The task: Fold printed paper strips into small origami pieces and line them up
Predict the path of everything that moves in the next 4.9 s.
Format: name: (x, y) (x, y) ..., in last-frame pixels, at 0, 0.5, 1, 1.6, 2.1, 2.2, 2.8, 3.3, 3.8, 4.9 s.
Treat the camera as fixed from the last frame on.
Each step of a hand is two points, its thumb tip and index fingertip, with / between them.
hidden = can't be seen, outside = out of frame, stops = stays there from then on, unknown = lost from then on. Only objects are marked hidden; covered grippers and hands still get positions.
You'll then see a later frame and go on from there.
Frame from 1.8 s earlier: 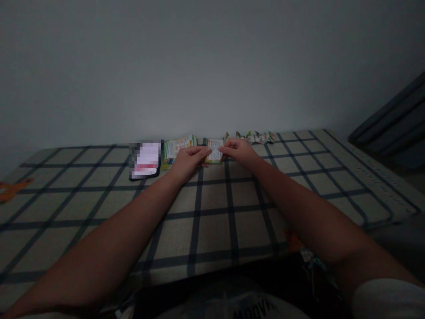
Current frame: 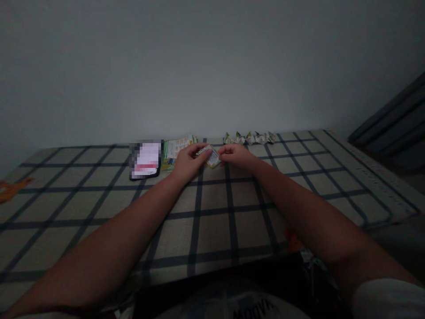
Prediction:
folded green and white printed paper: (212, 157) (215, 161) (215, 161) (217, 163) (215, 161) (216, 162) (215, 159) (213, 155) (213, 154) (212, 146)
left hand: (211, 151)/(209, 150) (214, 155)/(210, 156) (212, 154)/(209, 158) (214, 158)/(211, 160) (213, 155)/(208, 158) (214, 157)/(208, 159) (212, 154)/(205, 156) (206, 149)/(203, 153) (207, 148)/(202, 152) (211, 151)/(206, 150)
right hand: (219, 159)/(217, 159) (216, 157)/(218, 157) (215, 156)/(217, 157) (215, 157)/(217, 158) (217, 156)/(219, 159) (216, 156)/(218, 160) (216, 153)/(218, 157) (219, 147)/(217, 152) (219, 146)/(216, 150) (218, 146)/(221, 148)

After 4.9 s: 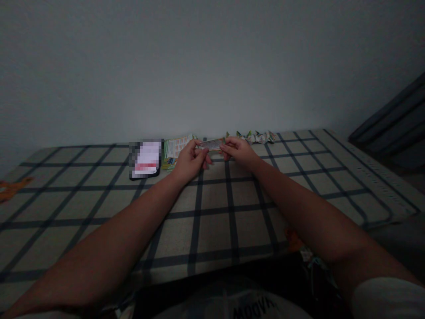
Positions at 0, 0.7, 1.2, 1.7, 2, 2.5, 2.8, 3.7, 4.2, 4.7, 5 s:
folded green and white printed paper: (212, 145) (211, 149) (213, 148) (212, 150) (213, 150) (213, 154) (214, 156) (214, 152) (214, 154) stops
left hand: (211, 150)/(206, 150) (204, 146)/(206, 160) (208, 148)/(208, 160) (209, 148)/(210, 158) (212, 151)/(214, 155) (214, 155)/(207, 165) (213, 156)/(210, 163) (212, 151)/(211, 149) (212, 151)/(212, 151) (213, 151)/(212, 152) (212, 153)/(211, 160)
right hand: (218, 146)/(221, 147) (218, 146)/(219, 149) (220, 146)/(219, 139) (211, 165)/(212, 159) (214, 157)/(215, 159) (219, 147)/(219, 149) (219, 148)/(218, 150) (217, 148)/(217, 144) (216, 150)/(216, 150) stops

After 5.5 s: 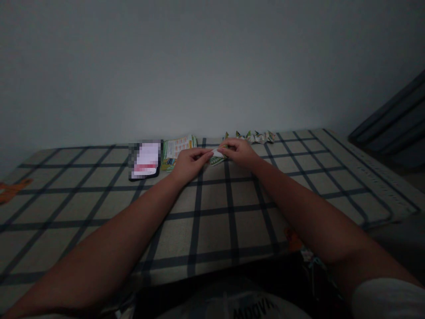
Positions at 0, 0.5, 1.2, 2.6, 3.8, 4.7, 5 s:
left hand: (213, 154)/(213, 154) (214, 160)/(213, 163) (215, 162)/(211, 167) (212, 157)/(210, 165) (213, 156)/(210, 165) (212, 159)/(209, 169) (212, 155)/(204, 164)
right hand: (218, 150)/(218, 152) (216, 155)/(218, 157) (216, 156)/(220, 158) (216, 154)/(227, 157) (215, 156)/(219, 160) (215, 162)/(220, 164) (214, 161)/(224, 165)

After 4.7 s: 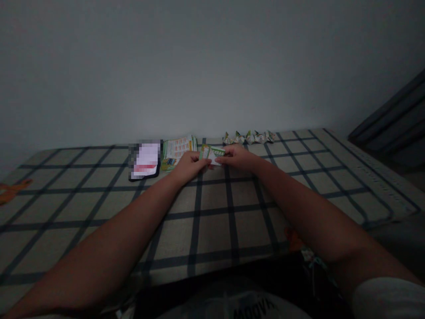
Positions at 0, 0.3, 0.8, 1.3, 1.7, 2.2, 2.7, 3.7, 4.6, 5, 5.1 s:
left hand: (212, 159)/(208, 169) (212, 155)/(204, 164) (207, 151)/(203, 159) (205, 147)/(201, 155) (207, 148)/(207, 155) (209, 149)/(208, 154) (202, 139)/(208, 150) (211, 151)/(210, 157) (212, 152)/(212, 149) stops
right hand: (215, 162)/(220, 164) (214, 161)/(224, 165) (214, 155)/(221, 163) (216, 148)/(218, 157) (217, 148)/(224, 156) (215, 150)/(218, 155) (217, 153)/(210, 151) (213, 153)/(216, 153) (214, 150)/(216, 152) (215, 150)/(218, 154) (215, 152)/(218, 155)

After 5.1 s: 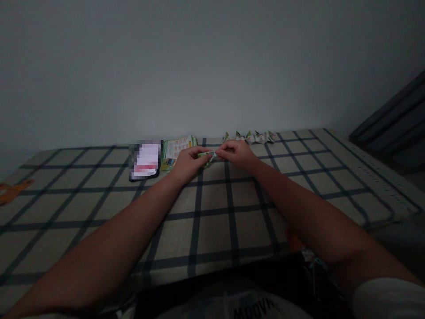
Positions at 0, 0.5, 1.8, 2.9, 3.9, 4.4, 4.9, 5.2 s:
left hand: (213, 155)/(212, 153) (216, 157)/(215, 160) (211, 152)/(212, 154) (207, 148)/(207, 149) unknown

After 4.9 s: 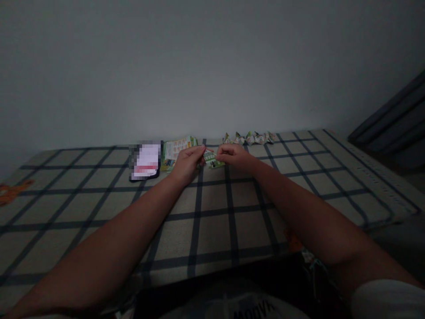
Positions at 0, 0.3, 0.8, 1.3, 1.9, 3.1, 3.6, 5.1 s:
folded green and white printed paper: (211, 159) (212, 157) (214, 155) (214, 155) (210, 156) (207, 156) (209, 149) (214, 163)
left hand: (206, 148)/(210, 155) (209, 147)/(210, 151) (213, 151)/(212, 151) (214, 154)/(212, 151) (207, 153)/(210, 150) (207, 148)/(207, 143) (216, 158)/(212, 143) (217, 161)/(216, 149)
right hand: (215, 159)/(222, 161) (215, 157)/(223, 159) (211, 165)/(222, 163) (210, 168)/(220, 162) (215, 156)/(220, 158) (215, 160)/(213, 154) (217, 151)/(218, 153) (217, 151)/(222, 147)

